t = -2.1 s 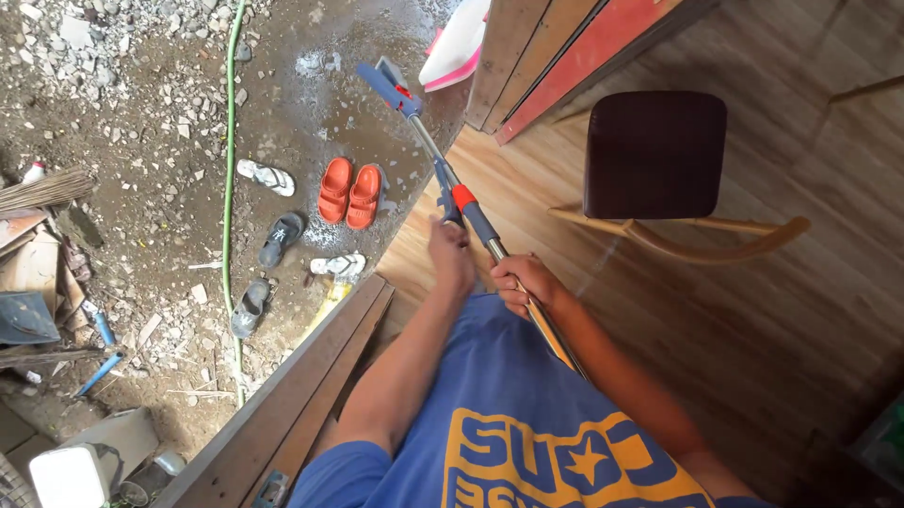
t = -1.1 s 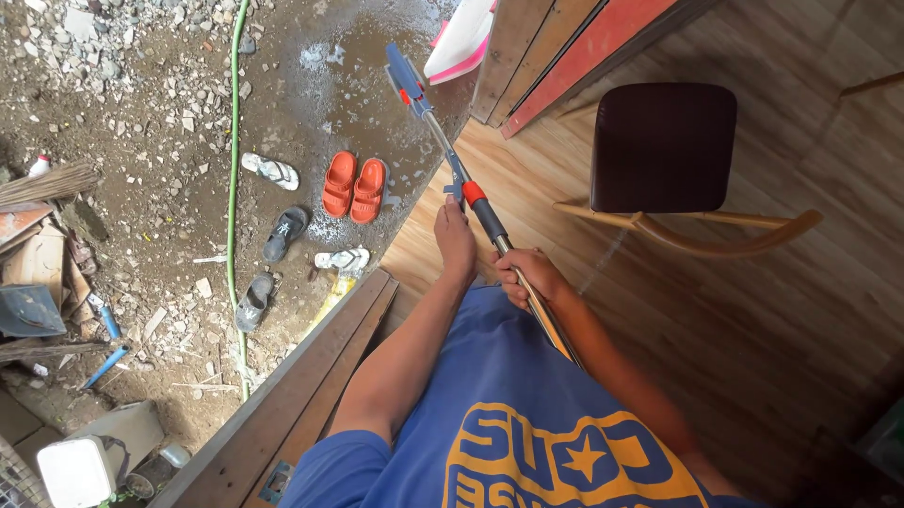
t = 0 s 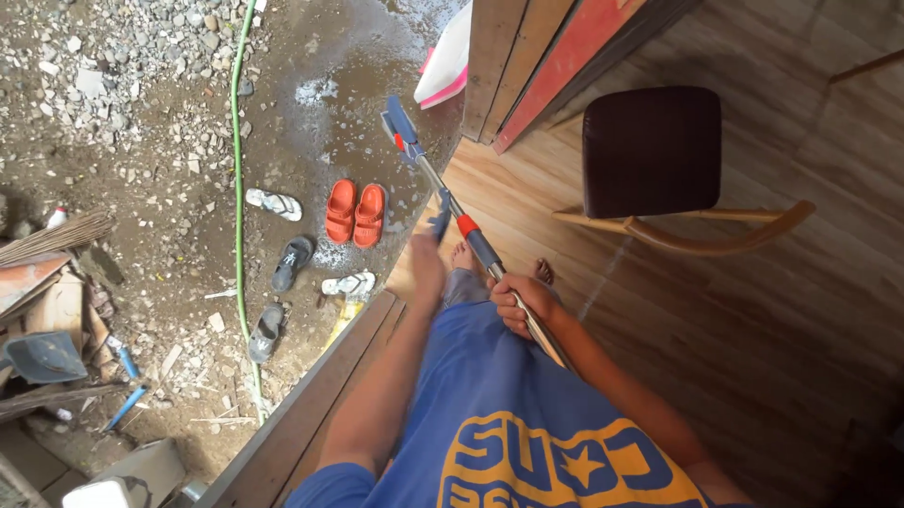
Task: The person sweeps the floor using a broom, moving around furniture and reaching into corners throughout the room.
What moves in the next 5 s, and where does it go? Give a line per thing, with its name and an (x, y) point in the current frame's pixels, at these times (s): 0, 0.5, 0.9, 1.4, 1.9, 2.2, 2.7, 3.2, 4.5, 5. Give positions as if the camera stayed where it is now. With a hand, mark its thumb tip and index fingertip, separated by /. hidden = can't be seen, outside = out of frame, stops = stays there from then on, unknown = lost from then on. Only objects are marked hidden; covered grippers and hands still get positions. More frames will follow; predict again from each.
sponge mop with metal handle and red trim: (473, 236) (487, 266) (562, 331) (771, 387) (886, 311) outside outside outside outside outside
left hand: (434, 233)/(433, 231) (390, 224)/(388, 217) (530, 265)/(520, 260) outside (863, 479)/(838, 465) outside outside outside outside outside
right hand: (496, 287)/(491, 285) (515, 327)/(505, 326) (588, 394)/(586, 395) (704, 394)/(702, 398) (782, 334)/(771, 336) (876, 314)/(892, 303) outside outside outside outside

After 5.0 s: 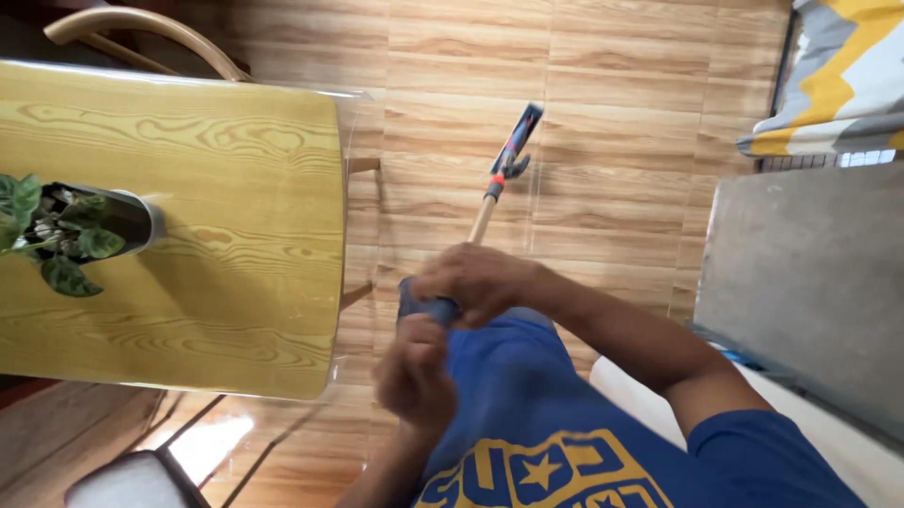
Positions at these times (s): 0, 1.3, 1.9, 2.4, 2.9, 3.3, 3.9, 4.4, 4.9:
sponge mop with metal handle and red trim: (492, 195) outside outside (487, 2) outside (451, 49) (429, 82) (401, 352) (518, 224)
left hand: (423, 338)/(433, 356) (545, 78)/(539, 96) outside (566, 111)/(570, 123) outside/(463, 7) (522, 165)/(512, 173) (481, 139)/(500, 154) outside (471, 344)/(473, 336)
right hand: (444, 323)/(433, 302) (518, 122)/(514, 113) (536, 12)/(536, 1) (566, 148)/(547, 147) (470, 14)/(467, 6) (505, 148)/(501, 149) (464, 134)/(471, 120) (432, 440)/(430, 433) (504, 291)/(506, 284)

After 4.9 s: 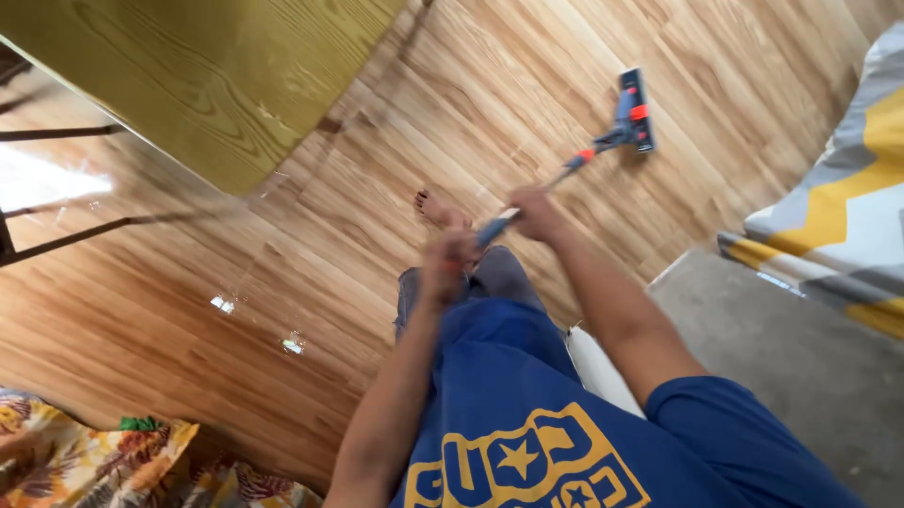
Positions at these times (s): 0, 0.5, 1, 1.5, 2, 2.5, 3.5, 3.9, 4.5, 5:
sponge mop with metal handle and red trim: (573, 165) (444, 262) (615, 273) (411, 275) (565, 266) (498, 291) (344, 280) (178, 481) (85, 257) (9, 209)
left hand: (452, 252)/(455, 245) (193, 424)/(241, 435) (481, 303)/(485, 304) (135, 444)/(178, 446) (414, 302)/(417, 307) (330, 344)/(337, 360) (303, 432)/(316, 424) outside (98, 416)/(124, 419) outside
right hand: (500, 222)/(508, 217) (352, 325)/(360, 320) (529, 295)/(533, 287) (317, 327)/(319, 325) (477, 286)/(482, 284) (415, 315)/(415, 310) (363, 330)/(365, 327) outside (182, 302)/(185, 299) (107, 294)/(113, 289)

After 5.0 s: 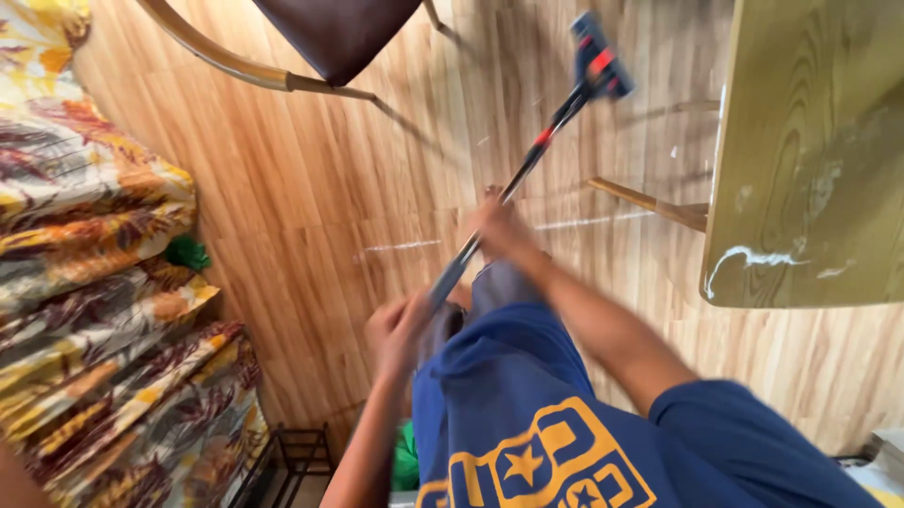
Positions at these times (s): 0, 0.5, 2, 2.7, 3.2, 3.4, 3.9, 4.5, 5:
sponge mop with metal handle and red trim: (534, 154) (575, 98) (394, 212) (403, 189) (492, 162) (418, 237) (492, 310) (438, 261) (446, 235)
wooden chair with dark maroon seat: (333, 35) (333, 35) (333, 35) (333, 35) (333, 35) (333, 35) (333, 35) outside (394, 27)
left hand: (422, 294)/(429, 315) (459, 198)/(462, 221) (235, 345)/(207, 345) (240, 308)/(217, 313) (347, 249)/(327, 250) (227, 311)/(193, 311) (340, 326)/(325, 329) outside/(218, 8) (298, 53)/(299, 59)
right hand: (470, 232)/(480, 234) (509, 168)/(516, 166) (281, 277)/(279, 268) (284, 236)/(304, 246) (363, 205)/(374, 209) (277, 236)/(290, 247) (379, 307)/(388, 312) (344, 260)/(360, 269) (332, 233)/(346, 246)

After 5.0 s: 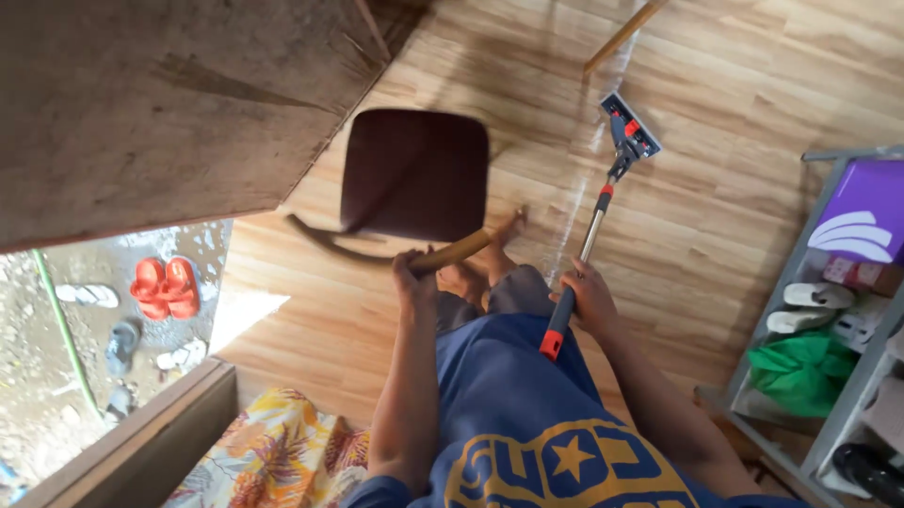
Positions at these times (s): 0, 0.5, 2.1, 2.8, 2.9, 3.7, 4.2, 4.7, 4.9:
sponge mop with metal handle and red trim: (602, 203) (621, 172) (444, 279) (482, 331) (490, 336) (537, 402) (706, 439) (664, 475) outside
wooden chair with dark maroon seat: (415, 181) (483, 33) hidden hidden hidden outside stops
left hand: (408, 254)/(412, 255) (472, 94)/(471, 97) (273, 307)/(273, 309) (308, 359)/(302, 371) (324, 368)/(319, 370) (393, 476)/(396, 459) (619, 437)/(608, 451) (550, 502)/(550, 493) outside
right hand: (551, 297)/(567, 291) (557, 271)/(573, 265) (358, 299)/(369, 293) (378, 345)/(386, 338) (384, 348)/(393, 342) (434, 419)/(437, 410) (622, 415)/(629, 420) (553, 484)/(580, 475) (624, 507)/outside

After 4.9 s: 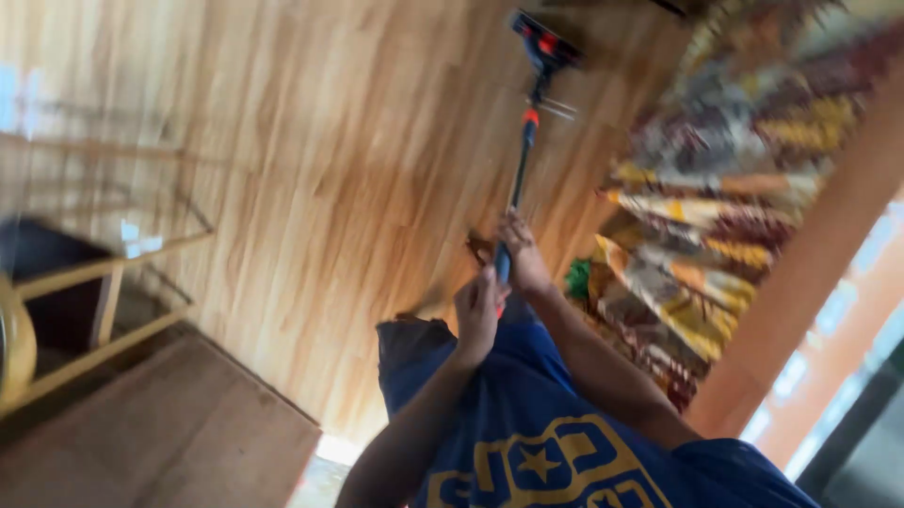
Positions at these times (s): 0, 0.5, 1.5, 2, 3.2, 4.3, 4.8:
sponge mop with metal handle and red trim: (528, 135) (601, 105) (561, 340) (678, 147) (571, 332) (407, 498) outside
left hand: (487, 273)/(500, 296) (556, 185)/(577, 174) (491, 381)/(489, 379) (578, 154)/(581, 158) (504, 299)/(510, 289) (395, 399)/(396, 401) (440, 437)/(438, 433)
right hand: (483, 259)/(495, 243) (580, 259)/(564, 253) outside (616, 249)/(609, 247) (520, 442)/(512, 434) outside (403, 501)/outside

